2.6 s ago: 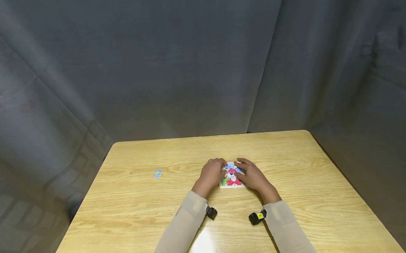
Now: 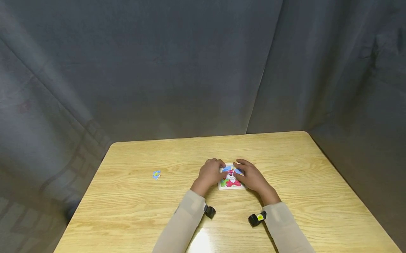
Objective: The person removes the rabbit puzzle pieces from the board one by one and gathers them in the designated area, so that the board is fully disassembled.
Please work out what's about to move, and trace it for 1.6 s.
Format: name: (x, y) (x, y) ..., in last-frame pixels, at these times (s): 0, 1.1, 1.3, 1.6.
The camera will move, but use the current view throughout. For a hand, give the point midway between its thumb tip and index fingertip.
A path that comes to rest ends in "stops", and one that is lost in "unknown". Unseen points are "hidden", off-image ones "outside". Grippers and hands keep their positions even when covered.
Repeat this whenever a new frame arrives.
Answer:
blue puzzle piece with red edge: (228, 169) (190, 171) (187, 171) (184, 172)
left hand: (228, 172) (191, 174) (188, 174) (186, 174)

